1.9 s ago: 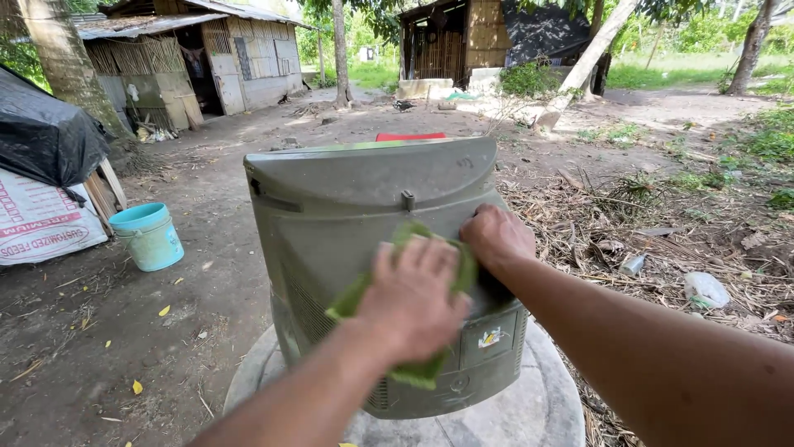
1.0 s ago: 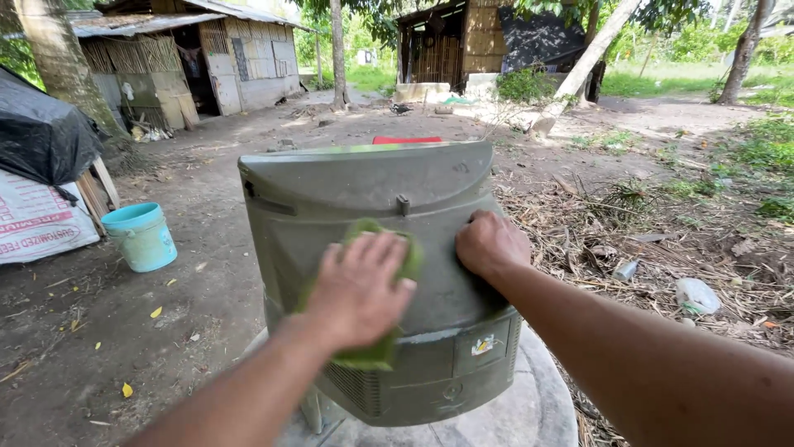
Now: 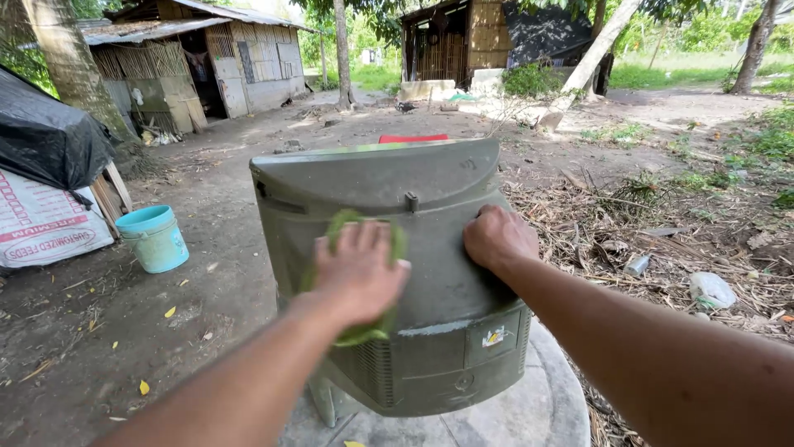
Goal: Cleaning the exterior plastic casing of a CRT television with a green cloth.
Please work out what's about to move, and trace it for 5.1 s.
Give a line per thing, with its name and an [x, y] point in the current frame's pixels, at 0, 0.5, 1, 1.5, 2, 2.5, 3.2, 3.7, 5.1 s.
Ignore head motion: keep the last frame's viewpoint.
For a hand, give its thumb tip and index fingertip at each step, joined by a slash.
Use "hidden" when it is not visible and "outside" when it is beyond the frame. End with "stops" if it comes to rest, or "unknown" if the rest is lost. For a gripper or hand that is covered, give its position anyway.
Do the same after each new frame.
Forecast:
green cloth: [356, 276] [383, 271] [368, 270] [459, 247] [479, 229] [476, 235] [476, 235] [491, 248] [476, 259]
left hand: [404, 261]/[382, 224] [423, 254]/[412, 221] [346, 224]/[298, 206] [331, 220]/[299, 220] [333, 226]/[295, 220] [332, 226]/[294, 222] [337, 224]/[297, 222] [333, 222]/[295, 220] [426, 239]/[400, 203]
right hand: [481, 224]/[480, 224] [482, 205]/[489, 220] [344, 278]/[364, 226] [442, 260]/[448, 244] [449, 220]/[477, 195] [446, 230]/[459, 201] [448, 232]/[465, 201] [479, 231]/[505, 209] [499, 231]/[493, 222]

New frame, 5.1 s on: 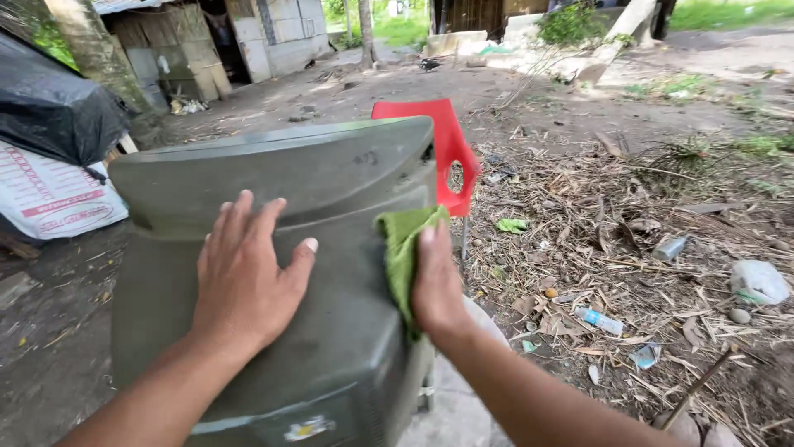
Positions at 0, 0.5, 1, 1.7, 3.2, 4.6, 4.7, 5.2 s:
green cloth: [407, 263] [417, 237] [386, 254] [401, 120] [391, 132] [394, 136] [423, 118] [408, 141]
left hand: [310, 248]/[280, 199] [325, 235]/[287, 208] [318, 239]/[286, 222] [322, 239]/[293, 225] [324, 234]/[296, 229] [359, 235]/[287, 184] [375, 229]/[303, 180] [380, 229]/[313, 175]
right hand: [431, 231]/[442, 212] [429, 229]/[445, 198] [386, 267]/[366, 208] [408, 112]/[401, 97] [382, 104]/[405, 98] [377, 111]/[372, 99] [410, 99]/[401, 108] [385, 123]/[380, 91]

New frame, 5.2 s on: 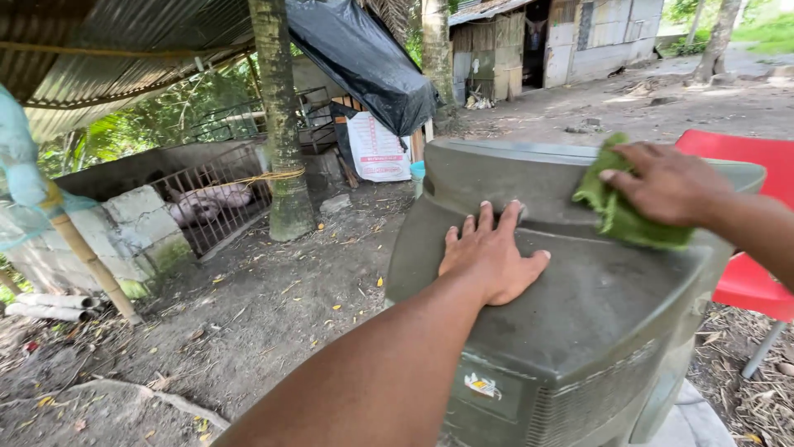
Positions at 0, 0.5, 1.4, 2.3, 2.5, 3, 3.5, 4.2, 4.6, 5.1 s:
green cloth: [627, 196] [581, 203] [548, 186] [540, 174] [471, 169] [504, 179] [633, 206] [592, 203] [613, 195] [589, 198]
left hand: [544, 257]/[511, 199] [541, 256]/[503, 199] [526, 252]/[492, 197] [481, 246]/[465, 224] [485, 250]/[470, 227] [475, 239]/[467, 226] [462, 234]/[451, 222] [459, 234]/[448, 222] stops
right hand: [605, 174]/[617, 143] [558, 189]/[581, 154] [530, 171]/[551, 140] [510, 152]/[532, 137] [446, 154]/[470, 139] [481, 170]/[505, 142] [610, 181]/[645, 165] [565, 193]/[590, 154] [590, 172]/[624, 151] [568, 176]/[602, 155]

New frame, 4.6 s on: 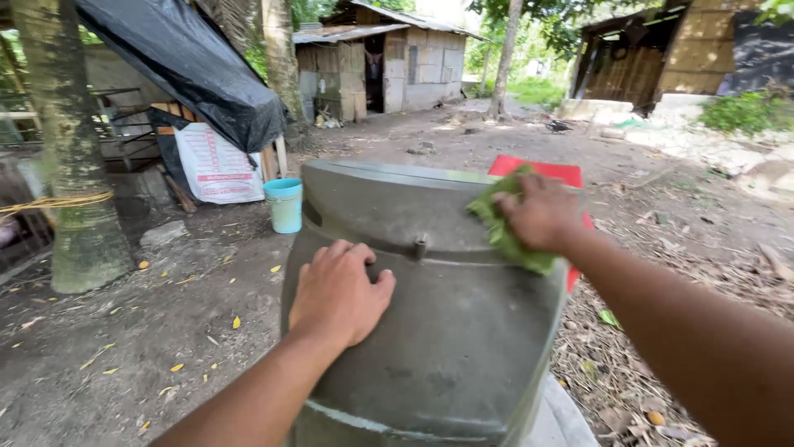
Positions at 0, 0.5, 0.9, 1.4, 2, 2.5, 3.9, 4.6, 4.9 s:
green cloth: [515, 219] [497, 222] [538, 212] [533, 216] [519, 228] [523, 221] [501, 300] [483, 345] [535, 298]
left hand: [386, 277]/[369, 264] [381, 276]/[361, 264] [381, 274]/[361, 263] [383, 276]/[363, 262] [389, 278]/[363, 255] [390, 275]/[366, 252] stops
right hand: [496, 197]/[517, 176] [479, 203]/[501, 180] [520, 186]/[530, 176] [519, 187]/[544, 179] [512, 208]/[530, 177] [508, 203]/[529, 173] [489, 300]/[501, 247] [464, 347]/[506, 284] [512, 278]/[554, 248]

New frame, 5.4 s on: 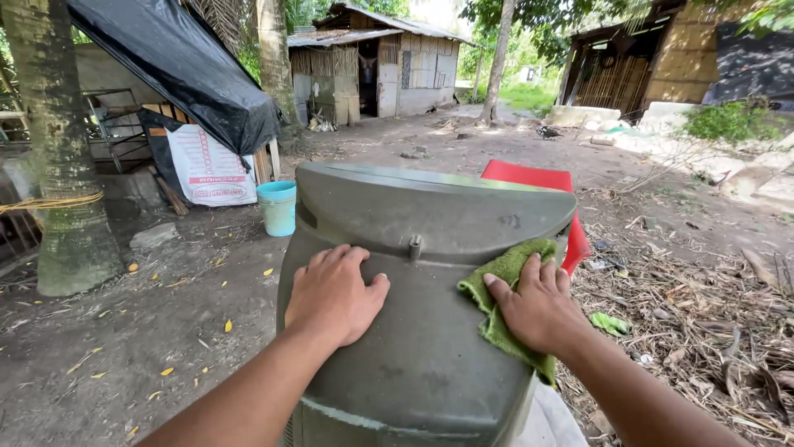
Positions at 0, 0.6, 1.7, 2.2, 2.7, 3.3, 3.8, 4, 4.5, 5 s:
green cloth: [509, 302] [504, 311] [516, 298] [519, 307] [486, 345] [491, 333] [486, 352] [518, 300] [489, 335] [438, 362]
right hand: [482, 278]/[531, 248] [477, 283]/[532, 254] [489, 273]/[546, 255] [496, 279]/[553, 257] [460, 328]/[519, 278] [465, 316]/[524, 266] [448, 332]/[517, 284] [490, 275]/[552, 253] [454, 324]/[518, 274] [429, 364]/[486, 299]

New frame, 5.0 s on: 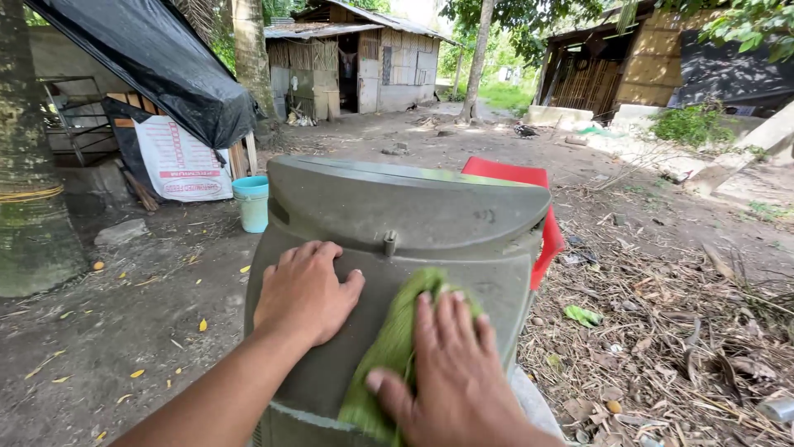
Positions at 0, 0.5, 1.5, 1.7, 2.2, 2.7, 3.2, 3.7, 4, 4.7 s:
green cloth: [404, 353] [446, 328] [417, 232] [502, 215] [428, 198] [409, 189] [487, 188] [548, 187] [363, 191] [435, 202]
left hand: [359, 274]/[335, 250] [361, 273]/[338, 248] [358, 276]/[336, 249] [361, 277]/[341, 257] [366, 294]/[350, 260] [380, 316]/[376, 278] [381, 330]/[363, 280] [397, 342]/[411, 295] [340, 359]/[390, 340] [263, 330]/[319, 273]
right hand: [396, 355]/[452, 290] [436, 322]/[458, 271] [398, 219]/[416, 188] [487, 188]/[484, 200] [410, 174]/[420, 173] [386, 168]/[389, 174] [441, 172]/[440, 183] [514, 172]/[519, 190] [334, 170]/[361, 165] [421, 190]/[427, 187]

